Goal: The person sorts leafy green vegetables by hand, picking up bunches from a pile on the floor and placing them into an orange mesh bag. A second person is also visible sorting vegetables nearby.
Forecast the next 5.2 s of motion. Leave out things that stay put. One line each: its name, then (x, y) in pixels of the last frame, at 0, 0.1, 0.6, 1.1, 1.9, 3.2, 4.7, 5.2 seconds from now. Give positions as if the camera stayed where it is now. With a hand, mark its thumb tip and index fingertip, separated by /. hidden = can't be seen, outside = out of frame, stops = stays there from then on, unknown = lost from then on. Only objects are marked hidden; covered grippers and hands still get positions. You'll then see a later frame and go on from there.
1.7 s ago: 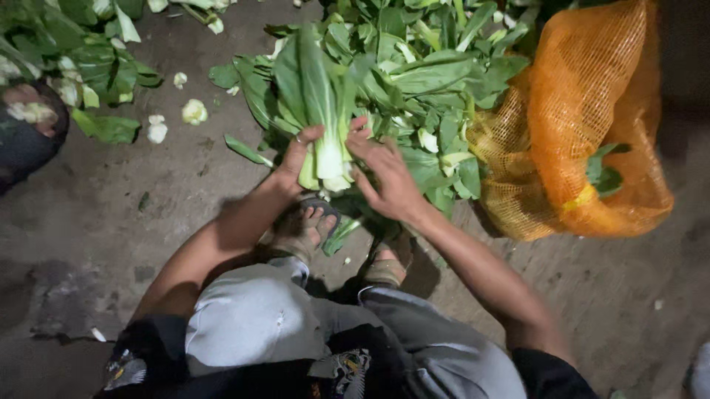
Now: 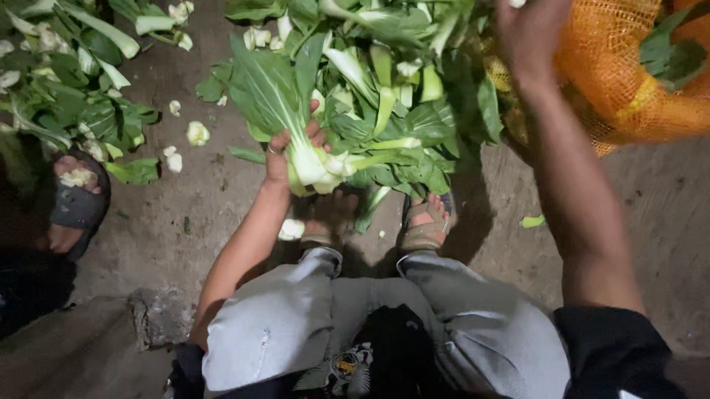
bunch of bok choy: (291, 116) (291, 117) (296, 118) (299, 112) (301, 103) (293, 122) (299, 110) (289, 119)
left hand: (285, 137)/(316, 104) (291, 137)/(320, 104) (293, 133)/(325, 101) (303, 114)/(336, 103) (327, 116)/(339, 99) (306, 136)/(315, 119) (322, 121)/(339, 113) (303, 134)/(310, 92)
right hand: outside (456, 26)/(454, 20) (412, 66)/(405, 52) (429, 75)/(423, 60) (360, 108)/(353, 78) (415, 113)/(406, 96) (434, 57)/(435, 56) (384, 114)/(357, 94)

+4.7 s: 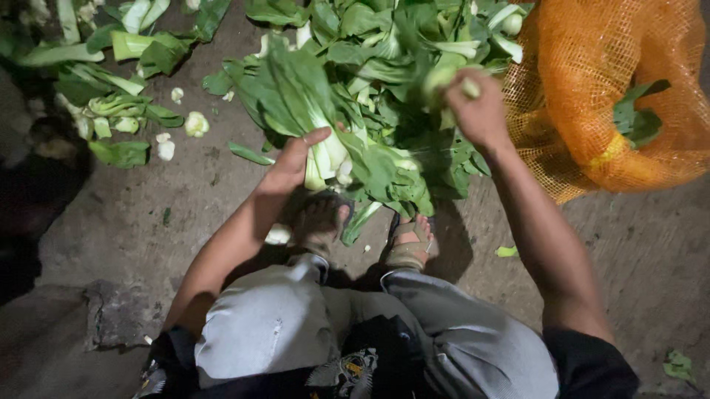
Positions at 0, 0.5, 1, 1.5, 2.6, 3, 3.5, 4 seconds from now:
bunch of bok choy: (305, 116) (297, 123) (285, 125) (306, 107) (275, 124) (230, 109) (252, 111) (256, 112)
left hand: (327, 130)/(343, 125) (310, 139)/(319, 101) (293, 139)/(300, 104) (319, 117)/(333, 113) (298, 130)/(309, 129) (252, 120)/(265, 100) (265, 119)/(276, 104) (269, 122)/(283, 107)
right hand: (442, 86)/(441, 86) (386, 132)/(363, 110) (398, 73)/(385, 30) (335, 136)/(340, 94) (411, 143)/(411, 141) (382, 162)/(384, 142) (409, 150)/(404, 110) unknown

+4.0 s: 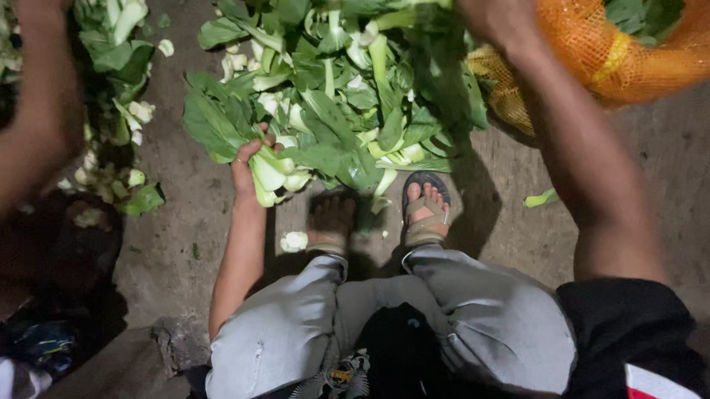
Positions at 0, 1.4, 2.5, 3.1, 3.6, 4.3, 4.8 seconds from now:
bunch of bok choy: (242, 135) (285, 131) (291, 143) (286, 141) (289, 131) (288, 135) (285, 137)
bok choy head: hidden hidden outside outside (303, 107) hidden hidden
bok choy stalk: hidden hidden hidden hidden hidden (404, 2) (392, 69)
left hand: (256, 141)/(266, 122) (301, 136)/(320, 131) (305, 146)/(323, 127) (291, 145)/(314, 123) (290, 144)/(322, 125) (299, 139)/(316, 137) (285, 148)/(321, 121)

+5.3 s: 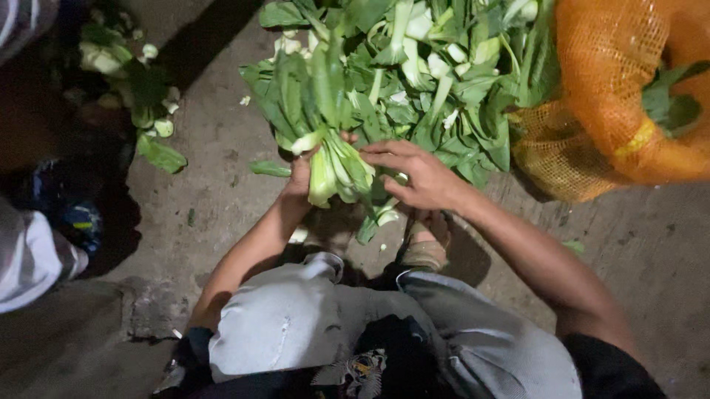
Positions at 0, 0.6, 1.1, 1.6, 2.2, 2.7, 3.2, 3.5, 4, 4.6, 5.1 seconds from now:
bunch of bok choy: (319, 127) (386, 143) outside (622, 55) (606, 96) stops
orange mesh bag: (621, 100) (621, 100) (621, 100) (621, 100) (638, 121) (594, 117) stops
left hand: (319, 139)/(347, 134) (376, 199)/(375, 167) (378, 185)/(387, 156) (380, 183)/(387, 172) (373, 175)/(380, 171) (369, 168)/(372, 161) (368, 182)/(373, 177) (323, 136)/(336, 133) (229, 104)/(212, 95) (376, 186)/(365, 171) (328, 115)/(344, 103)
right hand: (384, 184)/(365, 156) (355, 173)/(372, 131) outside (581, 85)/(619, 46) (529, 105)/(539, 100) (469, 119)/(479, 92) (415, 44)/(448, 4) (355, 132)/(363, 58) (387, 214)/(392, 200) (423, 153)/(414, 123) (430, 176)/(450, 173)

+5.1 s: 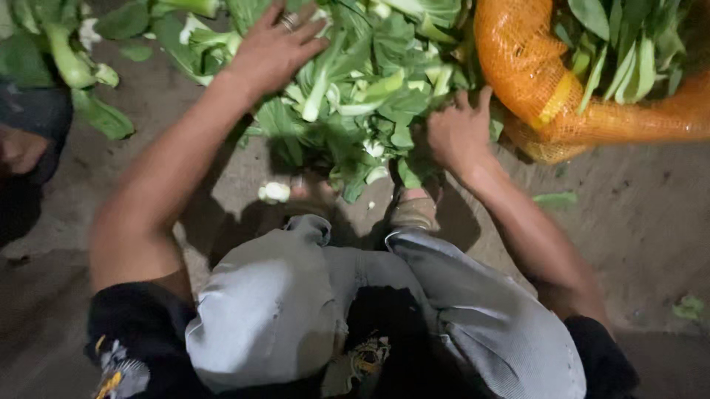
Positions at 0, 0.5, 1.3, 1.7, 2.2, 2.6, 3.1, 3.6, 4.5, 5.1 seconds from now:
bunch of bok choy: hidden hidden (231, 48) (216, 17) (312, 88) (320, 91) (325, 96) (336, 105) (303, 109) (301, 112)
bok choy head: hidden hidden hidden (461, 26) (461, 26) (467, 30) (540, 28) (339, 112) hidden hidden
left hand: (300, 54)/(318, 39) (199, 10)/(207, 16) (205, 71)/(200, 50) (251, 53)/(251, 42) (328, 113)/(346, 106) (336, 111)/(349, 103) (336, 105)/(357, 96) (345, 121)/(364, 118) (330, 113)/(336, 109) (332, 120)/(344, 117)
right hand: (418, 126)/(441, 122) (402, 156)/(391, 105) unknown

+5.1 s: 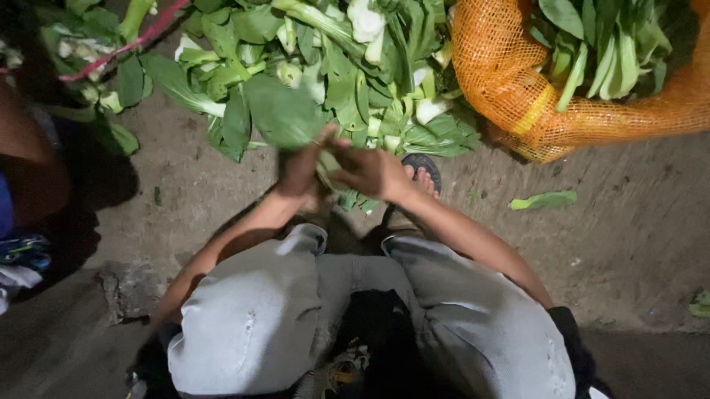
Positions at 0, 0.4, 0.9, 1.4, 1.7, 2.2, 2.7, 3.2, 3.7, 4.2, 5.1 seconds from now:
bunch of bok choy: (294, 124) (279, 116) (278, 123) (239, 130) (156, 107) (340, 72) (223, 59) (237, 98) (208, 91) (263, 104) (311, 113)
left hand: (325, 131)/(337, 127) (300, 113)/(311, 110) (307, 122)/(313, 133) (265, 112)/(273, 119) (200, 81)/(185, 68) (314, 69)/(322, 56) (260, 62)/(248, 49) (272, 88)/(280, 80) (234, 89)/(242, 77) (288, 107)/(288, 123) (330, 117)/(348, 105)
right hand: (341, 172)/(339, 154) (394, 55)/(371, 3) (452, 7)/outside (405, 64)/(422, 43) (427, 80)/(424, 50) (459, 93)/(459, 81) (505, 106)/(522, 90) (359, 173)/(355, 127) (440, 96)/(436, 85) (396, 110)/(400, 102) (362, 150)/(349, 133)

